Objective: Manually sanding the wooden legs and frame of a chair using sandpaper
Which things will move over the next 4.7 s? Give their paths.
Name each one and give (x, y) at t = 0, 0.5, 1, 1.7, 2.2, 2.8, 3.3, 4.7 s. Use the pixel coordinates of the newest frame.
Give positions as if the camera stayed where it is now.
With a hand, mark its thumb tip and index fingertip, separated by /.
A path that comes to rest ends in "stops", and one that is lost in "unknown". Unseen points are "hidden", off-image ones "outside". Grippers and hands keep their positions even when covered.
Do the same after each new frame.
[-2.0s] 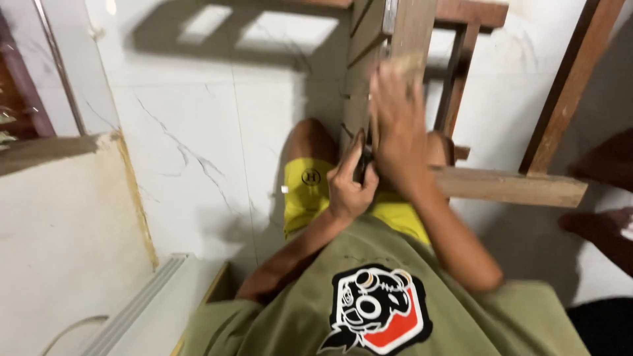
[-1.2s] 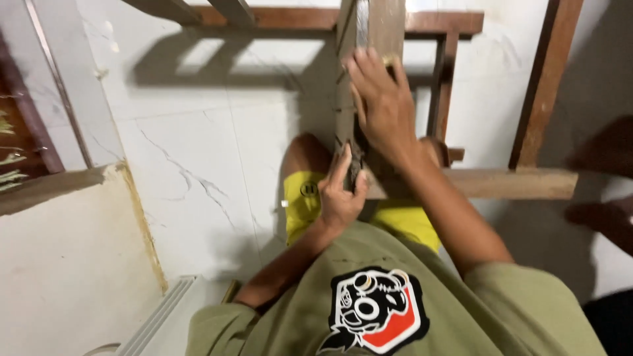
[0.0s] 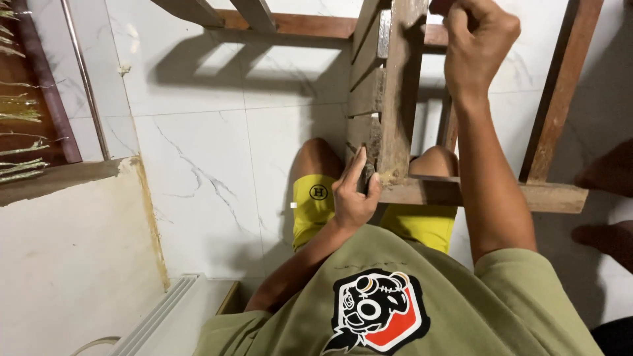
wooden chair: (402, 74) (400, 71) (400, 66) (399, 71) (399, 65) (403, 60) (401, 63) (405, 69)
piece of sandpaper: (441, 8) outside outside outside outside outside outside (386, 11)
right hand: (457, 15)/(446, 30) (376, 15)/outside unknown

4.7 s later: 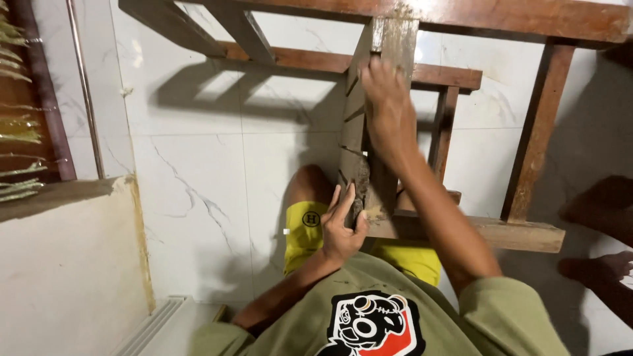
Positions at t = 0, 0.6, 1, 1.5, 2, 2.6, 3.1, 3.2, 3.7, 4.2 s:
piece of sandpaper: (374, 67) (369, 81) (373, 79) (373, 62) (380, 71) (376, 76) (376, 60) (376, 60) (427, 80) (376, 129)
right hand: (369, 94)/(363, 73) (345, 107)/(358, 82) (363, 99)/(363, 84) (369, 82)/(362, 77) (371, 84)/(363, 79) (374, 91)/(362, 80) (368, 73)/(366, 69) (358, 82)/(363, 71) (428, 77)/(434, 64) (374, 146)/(364, 145)

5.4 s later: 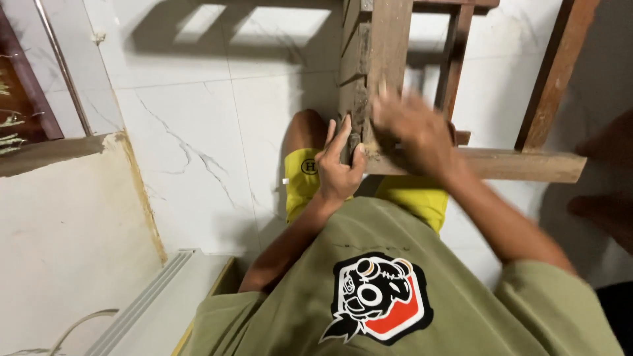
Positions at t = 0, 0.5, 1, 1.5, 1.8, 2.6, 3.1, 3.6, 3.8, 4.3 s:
wooden chair: (389, 44) (388, 54) (388, 50) (388, 48) (387, 44) (394, 16) stops
piece of sandpaper: (384, 97) (378, 114) (378, 123) (390, 75) (392, 110) (397, 97) (394, 49) (404, 12) (401, 13) (395, 17)
left hand: (358, 146)/(345, 120) (359, 145)/(349, 119) (359, 144)/(348, 116) (355, 143)/(348, 118) (362, 142)/(347, 114) (364, 135)/(350, 108) (363, 139)/(348, 112) stops
right hand: (383, 119)/(371, 112) (379, 138)/(371, 136) (364, 149)/(367, 143) (373, 120)/(377, 89) (377, 139)/(375, 116) (381, 126)/(379, 105) (389, 82)/(380, 49) (399, 41)/(394, 9) (391, 41)/(386, 18) (379, 55)/(376, 23)

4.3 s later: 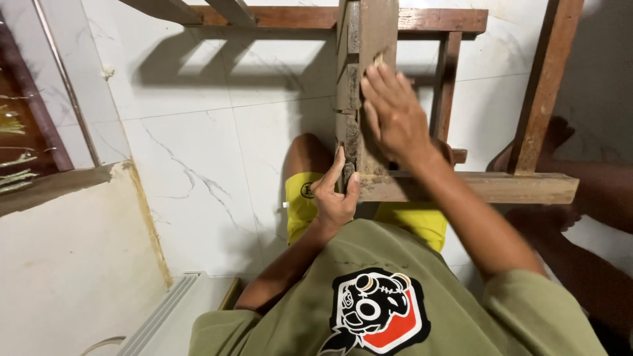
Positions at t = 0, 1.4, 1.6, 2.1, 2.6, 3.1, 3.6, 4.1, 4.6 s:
wooden chair: (377, 67) (373, 73) (375, 77) (376, 84) (375, 93) (378, 103) (374, 107) (372, 110) (370, 115)
piece of sandpaper: (379, 64) hidden hidden (378, 125) (379, 155) (378, 144) (375, 158) (369, 152) (382, 162)
left hand: (355, 175)/(340, 152) (353, 177)/(338, 153) (354, 178)/(339, 154) (340, 174)/(340, 151) (343, 176)/(342, 153) stops
right hand: (366, 98)/(362, 70) (356, 2)/(367, 3) (357, 22)/outside (359, 158)/(359, 123) (361, 184)/(358, 156) (363, 175)/(360, 154) (357, 194)/(355, 172) (366, 167)/(368, 168) (372, 167)/(390, 141)

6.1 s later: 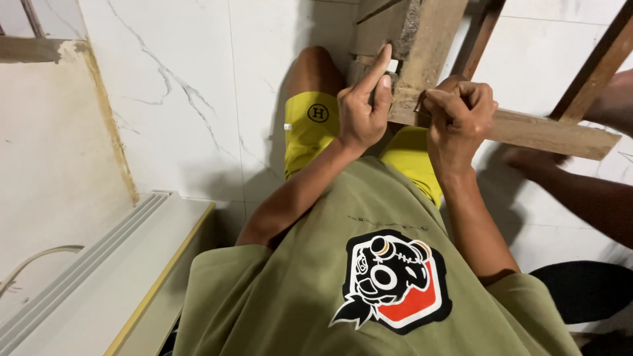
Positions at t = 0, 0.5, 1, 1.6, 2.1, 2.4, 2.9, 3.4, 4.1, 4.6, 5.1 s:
wooden chair: (440, 10) (441, 18) (448, 17) (453, 13) (457, 7) (453, 5) (456, 3) outside outside outside outside
piece of sandpaper: (425, 101) (411, 100) (418, 98) (415, 98) (432, 104) (601, 141) (617, 142) outside (600, 101) outside outside
left hand: (386, 82)/(386, 52) (386, 82)/(388, 51) (390, 82)/(393, 51) (392, 82)/(396, 51) (393, 78)/(395, 47) (390, 78)/(392, 47) (391, 78)/(395, 49) (447, 60)/(413, 10) (474, 44)/outside (475, 38)/outside (481, 37)/outside
right hand: (435, 91)/(430, 93) (412, 89)/(418, 92) (420, 93)/(433, 103) (407, 97)/(412, 103) (439, 112)/(442, 107) (594, 141)/(581, 138) (611, 149)/(602, 144) (615, 135)/outside (588, 97)/(601, 102) (592, 136)/(611, 94) (586, 125)/(626, 77)

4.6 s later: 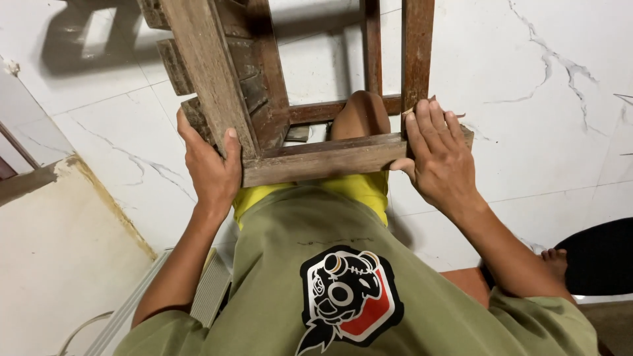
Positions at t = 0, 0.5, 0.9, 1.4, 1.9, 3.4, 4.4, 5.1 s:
wooden chair: (206, 61) (206, 49) (201, 37) (196, 49) (202, 40) (198, 28) (200, 34) (200, 35)
piece of sandpaper: (425, 112) (424, 107) (425, 106) (425, 120) (426, 104) (436, 16) outside outside
left hand: (227, 130)/(178, 105) (229, 129)/(181, 103) (229, 131)/(184, 108) (214, 150)/(186, 124) stops
right hand: (388, 166)/(407, 114) (376, 159)/(404, 101) (379, 156)/(406, 99) (381, 163)/(404, 113) (375, 148)/(406, 94) (380, 67)/(413, 4) (370, 18)/outside outside

